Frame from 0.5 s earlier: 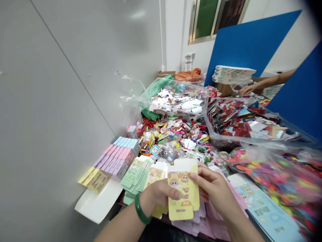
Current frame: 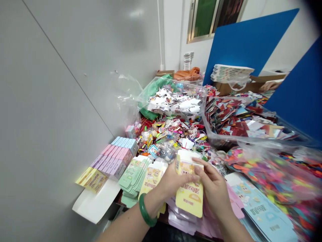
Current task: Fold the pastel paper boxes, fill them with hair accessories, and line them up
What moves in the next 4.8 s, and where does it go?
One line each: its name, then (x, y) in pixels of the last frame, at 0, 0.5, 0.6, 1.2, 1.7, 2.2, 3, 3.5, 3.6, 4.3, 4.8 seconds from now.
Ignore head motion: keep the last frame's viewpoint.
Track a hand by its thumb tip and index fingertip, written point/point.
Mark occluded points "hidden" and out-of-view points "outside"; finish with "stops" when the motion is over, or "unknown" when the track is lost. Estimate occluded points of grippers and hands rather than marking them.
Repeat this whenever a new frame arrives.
yellow paper box: (190, 185) (182, 195) (182, 197) (180, 188) (179, 192) (178, 192) (173, 176) (156, 172) (154, 170) (162, 170) (167, 169)
left hand: (201, 178)/(190, 162) (184, 163)/(177, 171) (185, 166)/(177, 163) (192, 197)/(191, 189) (190, 195)/(188, 189) (189, 197)/(188, 192) (167, 175)/(167, 170) (153, 173)/(152, 166) (153, 173)/(152, 165) (161, 174)/(160, 165) (167, 174)/(165, 166)
right hand: (194, 166)/(193, 160) (187, 172)/(187, 174) (186, 172)/(187, 179) (189, 172)/(186, 169) (189, 181)/(184, 176) (190, 181)/(182, 176) (174, 146)/(170, 148) (177, 131)/(175, 133) (187, 131)/(185, 132) (187, 146)/(188, 149) (190, 149)/(183, 144)

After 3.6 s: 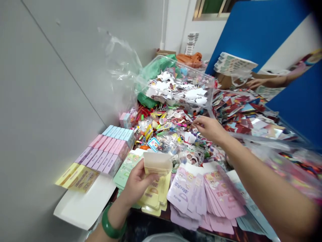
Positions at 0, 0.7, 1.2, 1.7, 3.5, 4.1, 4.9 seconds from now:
yellow paper box: (157, 167) (168, 167) (175, 167) (177, 167) (179, 184) (162, 182) (184, 168)
left hand: (160, 174)/(156, 163) (170, 176)/(166, 164) (178, 177)/(173, 165) (178, 173)/(175, 158) (175, 190)/(174, 167) (159, 188)/(159, 169) (188, 170)/(186, 162)
right hand: (194, 125)/(190, 126) (191, 141)/(192, 143) (194, 144)/(187, 138) (214, 130)/(216, 130) unknown

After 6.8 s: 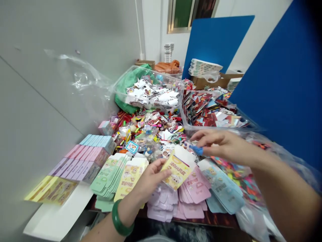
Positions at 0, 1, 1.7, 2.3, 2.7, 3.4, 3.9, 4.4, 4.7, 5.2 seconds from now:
yellow paper box: (177, 169) (141, 155) (159, 168) (148, 156) (154, 159) (150, 161) (156, 163) (142, 157) (152, 164) (158, 168)
dark hair clip in clear wrapper: hidden hidden hidden hidden hidden hidden hidden (171, 155) (181, 155) (174, 154)
left hand: (174, 170)/(173, 163) (138, 156)/(139, 152) (155, 166)/(159, 162) (145, 156)/(149, 150) (147, 158)/(150, 154) (146, 158)/(149, 153) (151, 162)/(152, 159) (139, 157)/(140, 154) (147, 166)/(147, 162) (155, 172)/(155, 165)
right hand: (201, 150)/(199, 152) (166, 167)/(174, 170) (163, 160)/(159, 157) (161, 167)/(159, 163) (163, 160)/(164, 162) (160, 154)/(163, 154) (157, 163)/(159, 157) (169, 152)/(170, 152) (176, 154)/(176, 152) (169, 154)/(168, 154)

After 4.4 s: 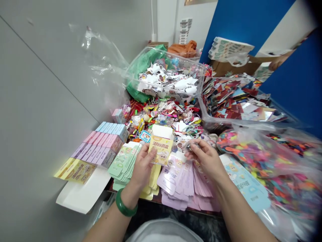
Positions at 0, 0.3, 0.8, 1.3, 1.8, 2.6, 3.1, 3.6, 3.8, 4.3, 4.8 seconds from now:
yellow paper box: (160, 147) (170, 155) (176, 160) (177, 162) (175, 159) (172, 164) (173, 167) (166, 162) (162, 154) (178, 160) (181, 160)
dark hair clip in clear wrapper: (190, 148) (206, 149) (197, 147) (188, 154) (183, 150) (177, 158) (173, 163) (166, 156) (162, 149) (179, 158) (182, 158)
clear plastic accessory packet: hidden hidden hidden hidden hidden hidden (165, 133) (168, 130) (163, 124) (166, 133) (166, 133)
left hand: (158, 148)/(157, 144) (166, 157)/(165, 153) (174, 163)/(173, 156) (175, 166)/(176, 159) (174, 164)/(173, 156) (176, 167)/(173, 161) (173, 176)/(171, 164) (167, 166)/(164, 159) (163, 159)/(162, 152) (180, 168)/(178, 157) (182, 168)/(179, 157)
right hand: (189, 144)/(188, 144) (200, 147)/(199, 145) (192, 147)/(190, 147) (185, 156)/(182, 154) (187, 152)/(183, 150) (169, 167)/(170, 168) (162, 118)/(160, 120) (158, 119)/(161, 120) (167, 114)/(171, 117) (188, 156)/(183, 156) (196, 152)/(196, 151)

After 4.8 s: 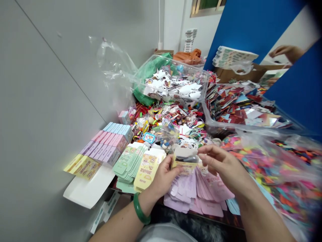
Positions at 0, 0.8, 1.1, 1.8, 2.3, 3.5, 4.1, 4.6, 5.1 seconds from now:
yellow paper box: (184, 161) (181, 163) (180, 164) (179, 164) (178, 162) (78, 170) stops
dark hair clip in clear wrapper: (185, 159) (181, 163) (179, 164) hidden hidden hidden hidden hidden hidden
left hand: (185, 168)/(182, 158) (182, 170)/(181, 160) (179, 170)/(180, 158) (178, 167)/(176, 163) (178, 166)/(178, 163) (82, 175)/(85, 174) (163, 173)/(147, 154) (159, 170)/(144, 149) (154, 168)/(142, 149)
right hand: (198, 153)/(199, 152) (195, 162)/(189, 161) (187, 162)/(187, 161) (188, 167)/(184, 165) (187, 164)/(183, 163) (180, 161)/(174, 158) (174, 164)/(170, 164) (169, 162)/(167, 164) (160, 160)/(159, 165)

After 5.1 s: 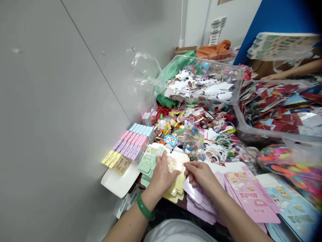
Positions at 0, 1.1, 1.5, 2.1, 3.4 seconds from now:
yellow paper box: (175, 168) (185, 159) (212, 155) (216, 155) (222, 158)
left hand: (177, 171)/(165, 151) (182, 164)/(192, 163) (223, 163)/(221, 154) (221, 151)/(207, 135) (226, 173)/(226, 162)
right hand: (184, 164)/(183, 169) (196, 152)/(197, 159) (222, 150)/(220, 139) (222, 148)/(220, 139) (221, 150)/(217, 149)

